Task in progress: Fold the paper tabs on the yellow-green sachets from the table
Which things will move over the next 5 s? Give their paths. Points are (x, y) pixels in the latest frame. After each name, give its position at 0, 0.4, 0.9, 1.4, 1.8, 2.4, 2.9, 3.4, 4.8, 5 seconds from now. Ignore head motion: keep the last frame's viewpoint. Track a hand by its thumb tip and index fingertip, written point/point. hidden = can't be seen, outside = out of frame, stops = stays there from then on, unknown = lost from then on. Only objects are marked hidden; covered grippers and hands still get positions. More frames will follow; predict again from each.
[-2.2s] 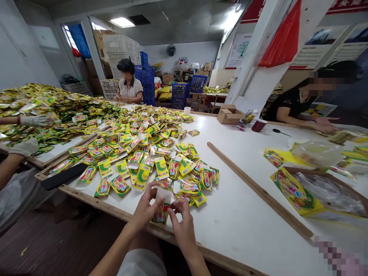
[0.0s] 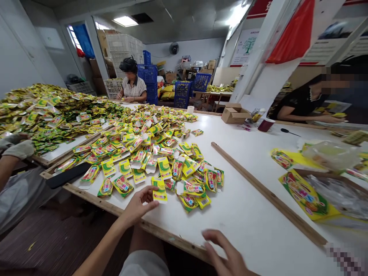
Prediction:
yellow-green sachet: (159, 190) (170, 215) (171, 216) (169, 217) (169, 215) (200, 234) hidden hidden hidden hidden
yellow-green sachet: hidden hidden hidden hidden hidden (164, 207) (179, 211) (173, 217) hidden hidden
left hand: (159, 200)/(159, 190) (169, 210)/(170, 206) (167, 207)/(169, 200) (171, 205)/(172, 202) (172, 200)/(172, 201) (166, 209)/(169, 198) (174, 203)/(177, 201) (173, 205)/(174, 201) (181, 198)/(185, 192) (184, 196)/(186, 195)
right hand: (198, 236)/(194, 228) (179, 213)/(178, 204) (178, 211)/(176, 203) (177, 208)/(174, 204) (178, 202)/(176, 202) (209, 226)/(207, 224) (208, 240)/(207, 233) (181, 207)/(177, 206) unknown

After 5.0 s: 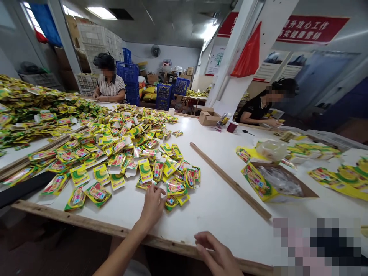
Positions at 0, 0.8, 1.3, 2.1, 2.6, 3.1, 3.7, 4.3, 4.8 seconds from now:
yellow-green sachet: (175, 188) (161, 213) (155, 218) (153, 216) (198, 242) hidden hidden hidden hidden
yellow-green sachet: (144, 185) (144, 185) (144, 185) (144, 185) (148, 184) (151, 188) (160, 218) (160, 219) (173, 224)
left hand: (165, 196)/(168, 195) (159, 206)/(157, 198) (153, 208)/(156, 203) (154, 200)/(154, 201) (149, 192)/(151, 184) (147, 179)/(152, 178) (160, 209)/(162, 209) (162, 204)/(163, 202) (160, 205)/(163, 202)

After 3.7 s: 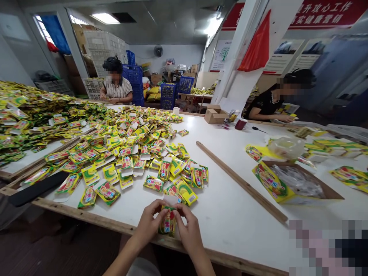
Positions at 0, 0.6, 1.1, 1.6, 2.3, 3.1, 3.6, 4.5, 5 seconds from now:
yellow-green sachet: (168, 219) (167, 221) (181, 226) hidden hidden hidden hidden hidden hidden
yellow-green sachet: (175, 194) (175, 194) (175, 194) (177, 203) (176, 224) (176, 223) (178, 224) hidden hidden
yellow-green sachet: (154, 183) (154, 183) (154, 183) (154, 183) (154, 183) (154, 183) (154, 183) (172, 217) (172, 221)
left hand: (168, 210)/(169, 210) (169, 206)/(170, 203) (167, 206)/(171, 203) (172, 196)/(173, 196) (173, 210)/(175, 208) (176, 207)/(178, 206) (173, 209)/(177, 208) (172, 213)/(165, 200) (172, 215)/(171, 201)
right hand: (175, 211)/(172, 209) (174, 207)/(172, 205) (193, 219)/(189, 218) (210, 231)/(207, 227) (184, 210)/(178, 207) (182, 208)/(179, 207) (187, 213)/(183, 213) (180, 214)/(181, 204) (180, 210)/(178, 205)

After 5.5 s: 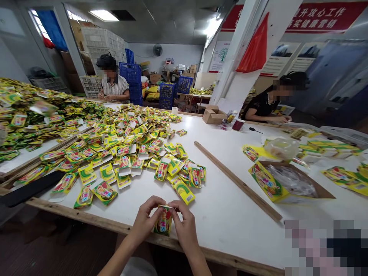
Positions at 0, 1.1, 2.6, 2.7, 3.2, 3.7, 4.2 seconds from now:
yellow-green sachet: (183, 192) (183, 192) (173, 222) (174, 222) (211, 244) hidden hidden
yellow-green sachet: (162, 171) (162, 171) (162, 171) (162, 171) (162, 171) (170, 193) (174, 221)
left hand: (164, 207)/(166, 203) (179, 201)/(183, 198) (175, 207)/(176, 206) (175, 205)/(175, 205) (170, 190)/(168, 184) (167, 191)/(164, 180) (173, 211)/(175, 207)

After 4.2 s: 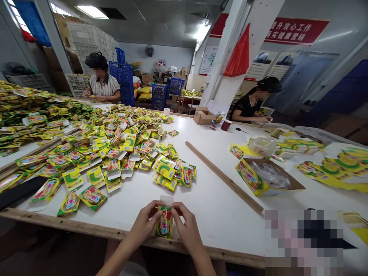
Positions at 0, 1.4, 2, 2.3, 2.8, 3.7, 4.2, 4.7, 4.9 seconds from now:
yellow-green sachet: (166, 182) (165, 182) (172, 210) (171, 221) (171, 222) (171, 219) (169, 223) hidden hidden
yellow-green sachet: (165, 169) (165, 169) (165, 169) (165, 169) (165, 169) (165, 169) (165, 169) (173, 191) (177, 210)
left hand: (164, 211)/(166, 206) (161, 183)/(157, 177) (169, 204)/(167, 200) (170, 212)/(171, 211) (169, 208)/(171, 208) (170, 208)/(169, 206) (169, 213)/(169, 212) (169, 200)/(171, 188) (177, 214)/(176, 206)
right hand: (172, 209)/(170, 208) (223, 231)/(224, 234) (173, 211)/(174, 201) (175, 212)/(173, 210) (174, 209)/(172, 210) (171, 208)/(171, 206) (169, 211)/(167, 210) (216, 234)/(212, 227) (183, 224)/(182, 210)

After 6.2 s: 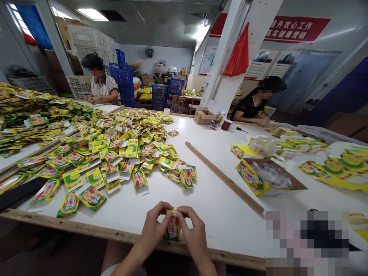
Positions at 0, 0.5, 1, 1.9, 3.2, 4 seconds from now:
yellow-green sachet: (140, 180) (140, 180) (140, 181) (172, 223) hidden hidden
yellow-green sachet: (91, 198) (91, 198) (91, 198) (91, 198) (101, 201) (157, 219)
left hand: (173, 211)/(175, 210) (171, 215)/(176, 214) (142, 185)/(146, 187) (171, 209)/(174, 204) (104, 195)/(93, 193) (159, 211)/(158, 204)
right hand: (178, 212)/(176, 211) (177, 213)/(176, 213) (216, 241)/(214, 244) (179, 211)/(177, 204) unknown

